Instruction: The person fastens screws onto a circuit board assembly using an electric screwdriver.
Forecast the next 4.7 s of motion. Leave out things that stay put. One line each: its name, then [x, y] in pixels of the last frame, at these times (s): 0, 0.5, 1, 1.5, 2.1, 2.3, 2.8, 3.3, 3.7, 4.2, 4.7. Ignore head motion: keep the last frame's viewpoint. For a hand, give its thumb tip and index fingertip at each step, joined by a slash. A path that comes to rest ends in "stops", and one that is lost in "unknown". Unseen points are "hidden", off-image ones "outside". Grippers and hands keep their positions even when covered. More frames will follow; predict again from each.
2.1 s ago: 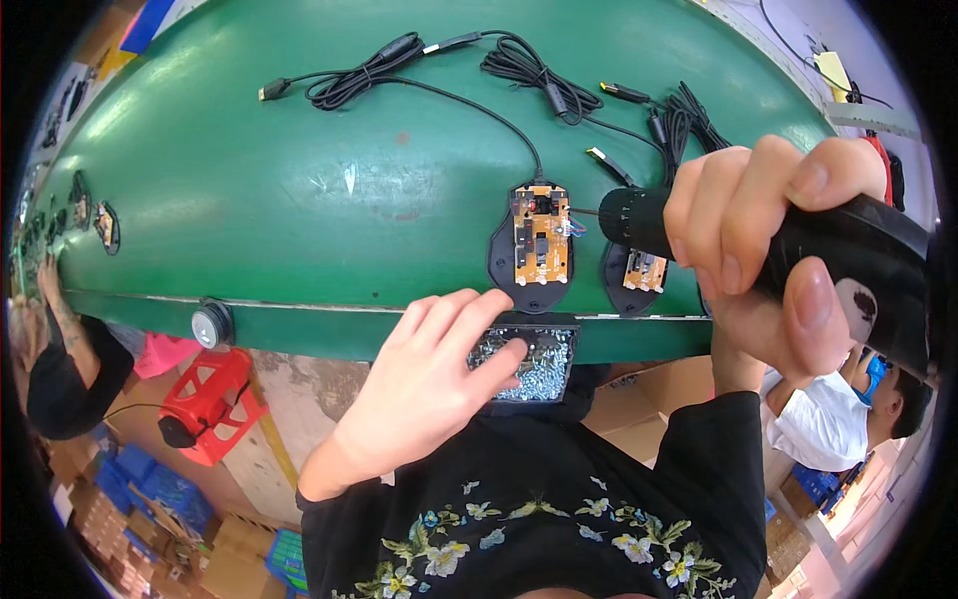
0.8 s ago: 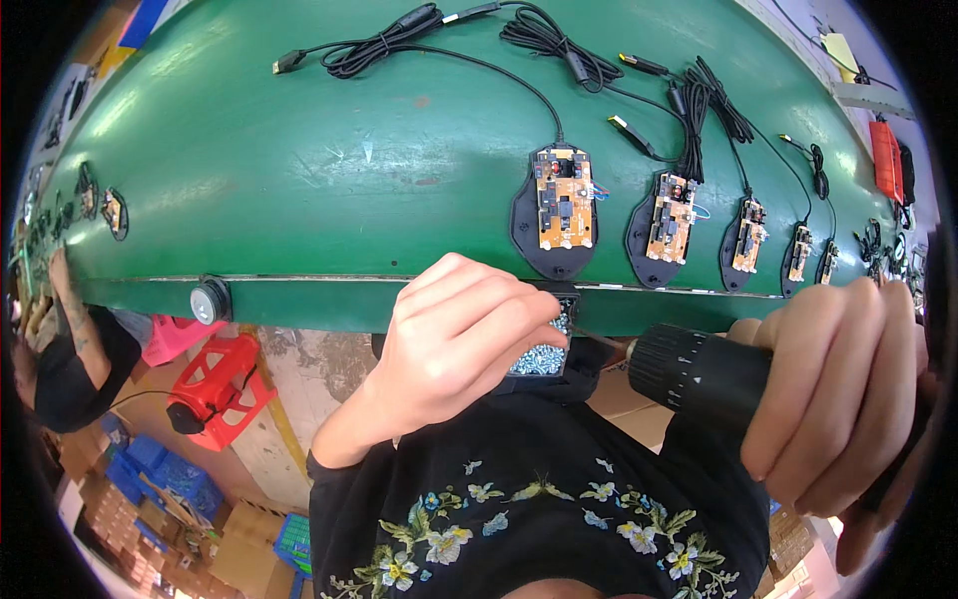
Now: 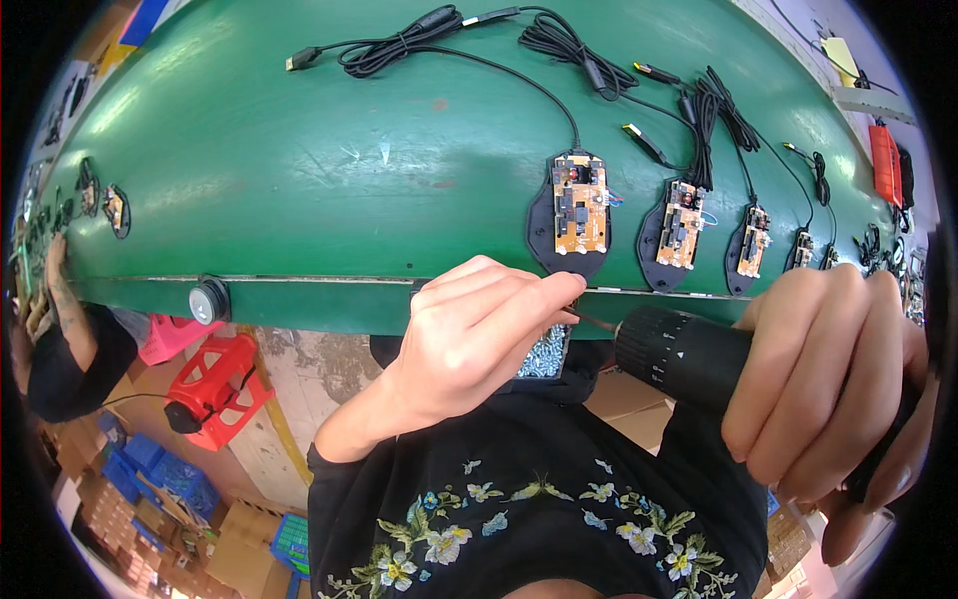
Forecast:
black electric screwdriver: [763, 374] [755, 365] [799, 315] [823, 223] [850, 254] [837, 357] [788, 416] [785, 432] [785, 438] [798, 453] [812, 468]
left hand: [555, 313]/[571, 284] [555, 309]/[573, 278] [547, 373]/[561, 326] [523, 372]/[528, 349] [522, 367]/[533, 359] [532, 354]/[536, 336] [543, 362]/[559, 331] [560, 364]/[576, 331] [555, 364]/[571, 333] [537, 367]/[564, 331] [465, 314]/[489, 305]
right hand: [806, 551]/[859, 496] [803, 540]/[856, 488] [815, 503]/[894, 370] [882, 292]/[869, 149] unknown

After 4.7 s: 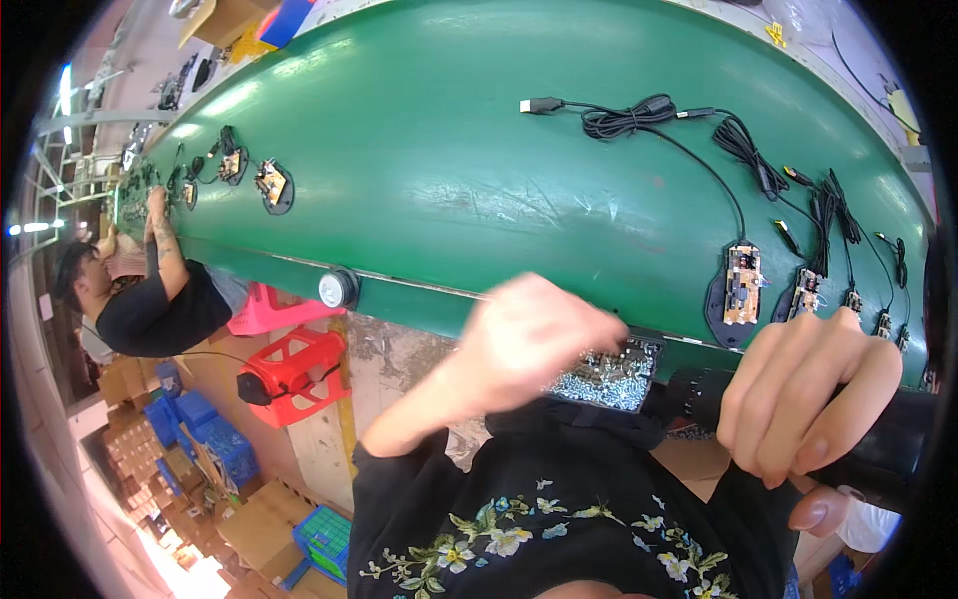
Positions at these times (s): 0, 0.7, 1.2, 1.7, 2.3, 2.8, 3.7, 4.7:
black electric screwdriver: [808, 422] [849, 371] [802, 274] [769, 223] [760, 214] [821, 249] [752, 413] [807, 345]
wired mouse base with circuit board: [274, 186] [458, 170] [622, 249] [704, 269] stops
left hand: [585, 336]/[606, 330] [468, 196]/[451, 129] [614, 303]/[644, 233] [580, 379]/[594, 348] [565, 365]/[567, 338] [564, 372]/[562, 351] [612, 382]/[606, 358] [527, 382]/[523, 350]

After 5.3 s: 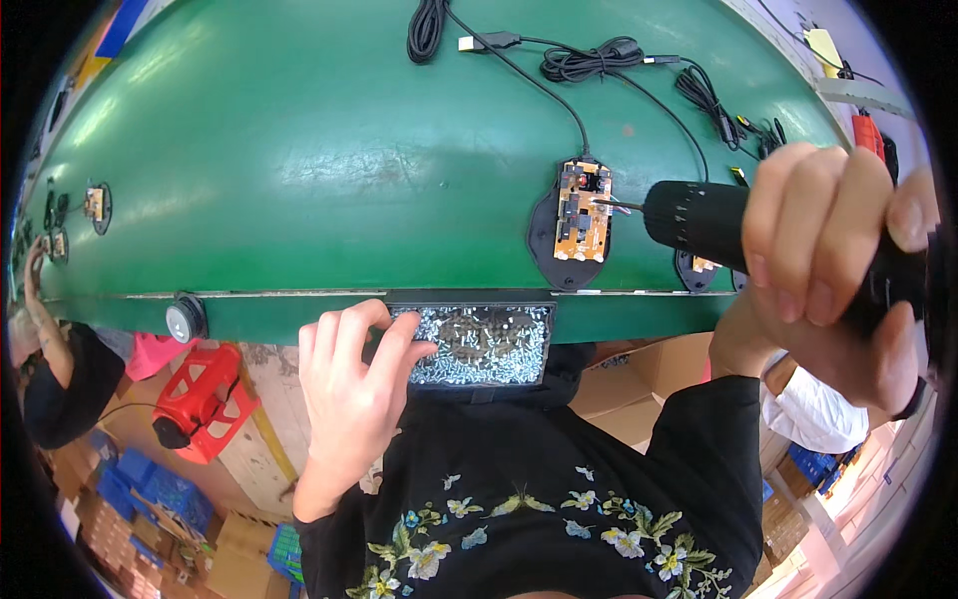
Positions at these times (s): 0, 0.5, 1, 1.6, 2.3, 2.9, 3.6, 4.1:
black electric screwdriver: [786, 240] [775, 211] [827, 271] [749, 413] [731, 442] [802, 437] [806, 312] [759, 184]
wired mouse base with circuit board: [97, 207] [97, 207] [97, 207] [97, 207] [97, 207] [105, 222] [479, 193] [519, 208]
left hand: [422, 347]/[411, 323] [442, 355]/[440, 340] [462, 359]/[481, 336] [532, 357]/[542, 330] [523, 358]/[540, 338] [113, 199]/[104, 191] [463, 258]/[497, 232] [516, 281]/[533, 243]
right hand: [874, 391]/[920, 223] [798, 302]/[803, 183] [882, 433]/[873, 382] [832, 547]/[830, 525] [718, 595]/[745, 572] [775, 549]/[828, 518] unknown

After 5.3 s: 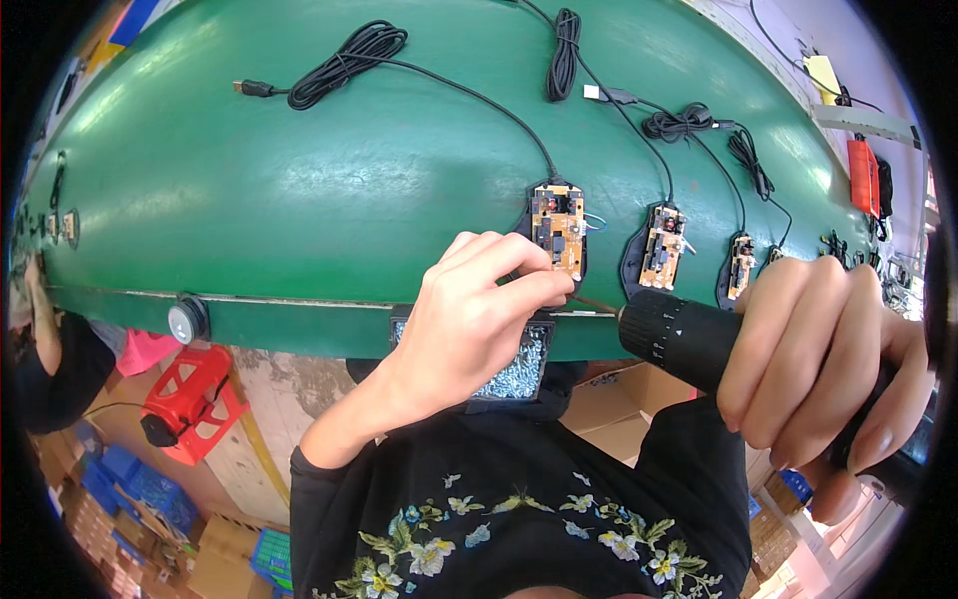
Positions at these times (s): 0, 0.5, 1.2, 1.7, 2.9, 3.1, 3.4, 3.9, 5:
black electric screwdriver: [763, 364] [784, 241] [803, 234] [755, 363] [716, 233] [702, 214] [696, 200] [731, 340] [696, 377]
wired mouse base with circuit board: [555, 235] [562, 238] [575, 241] [559, 233] [553, 231] [555, 230] [554, 231] [545, 237] [545, 237]
left hand: [542, 297]/[563, 276] [521, 296]/[560, 260] [520, 291]/[563, 247] [537, 304]/[570, 270] [497, 296]/[536, 258] [499, 290]/[549, 247] [497, 287]/[551, 238] [502, 285]/[532, 232] [501, 323]/[520, 288]
right hand: [801, 525]/[862, 459] [825, 306]/[839, 192] [830, 290]/[841, 173] [795, 536]/[864, 468] [762, 339]/[784, 193] [739, 285]/[746, 150] [696, 243]/[708, 153] [791, 527]/[809, 452] [739, 575]/[814, 524]

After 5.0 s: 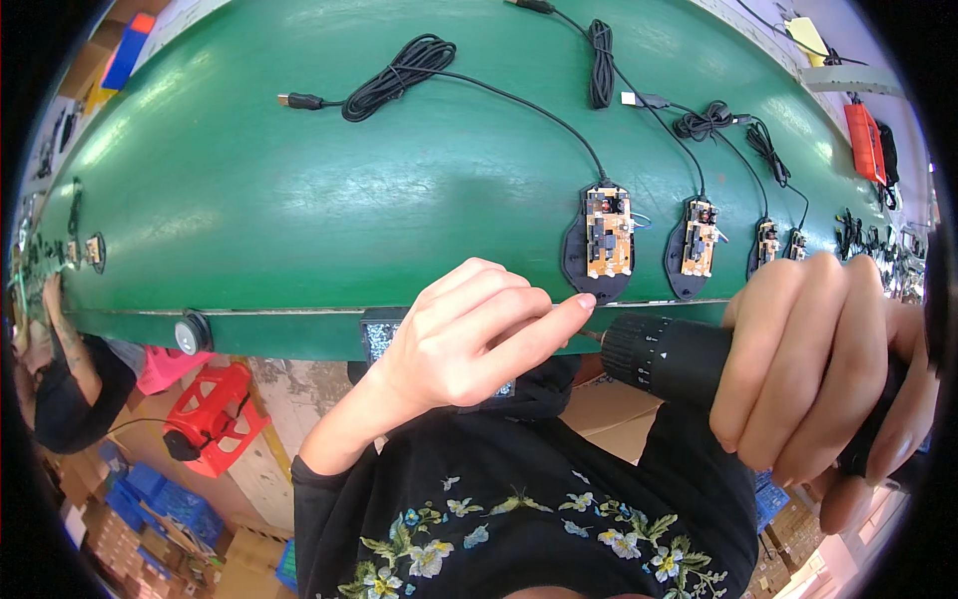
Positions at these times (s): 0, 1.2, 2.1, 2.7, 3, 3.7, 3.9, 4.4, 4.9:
black electric screwdriver: [756, 371] [735, 285] [747, 221] [603, 85] [567, 74] [669, 147] [714, 291] [657, 363] [670, 281]
wired mouse base with circuit board: [96, 252] [96, 252] [261, 208] [490, 220] stops
left hand: [551, 331]/[575, 297] [288, 234]/[268, 207] [294, 231]/[267, 179] [436, 387]/[447, 349] [433, 385]/[433, 363] [441, 383]/[442, 377] [451, 359]/[447, 344] [461, 330]/[457, 304] [436, 366]/[418, 325]
right hand: [799, 543]/[862, 486] [820, 407]/[826, 223] unknown

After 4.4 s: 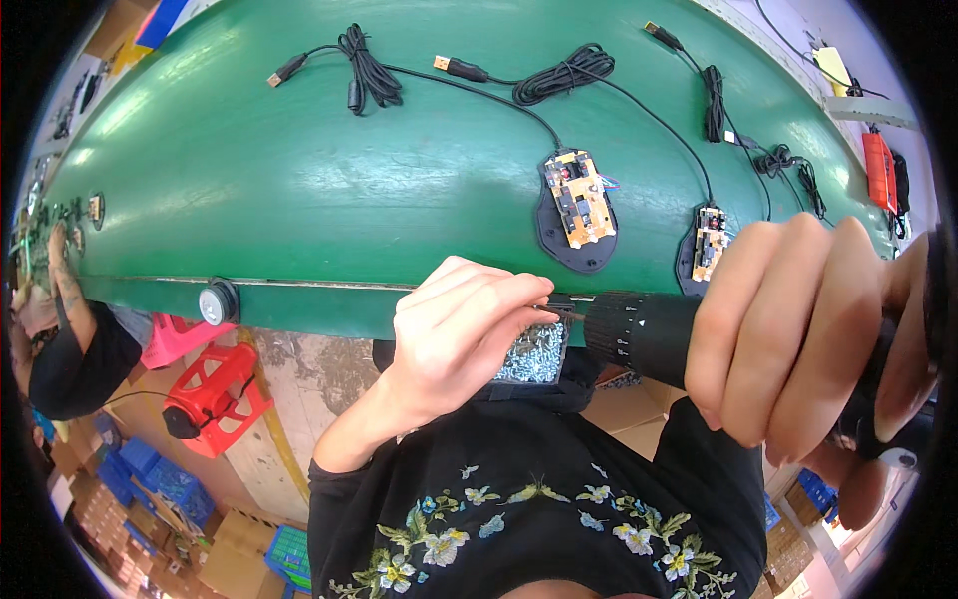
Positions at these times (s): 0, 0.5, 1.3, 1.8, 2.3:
black electric screwdriver: [741, 344] [777, 270] [731, 156] [732, 170] [776, 306]
left hand: [532, 309]/[541, 280] [498, 344]/[493, 299] [465, 357]/[468, 341] [476, 355]/[497, 333] [503, 343]/[523, 323]
right hand: [637, 405]/[677, 383] [847, 462]/[914, 288] [812, 234]/[757, 90] [769, 224]/[730, 125] [878, 429]/[893, 344]

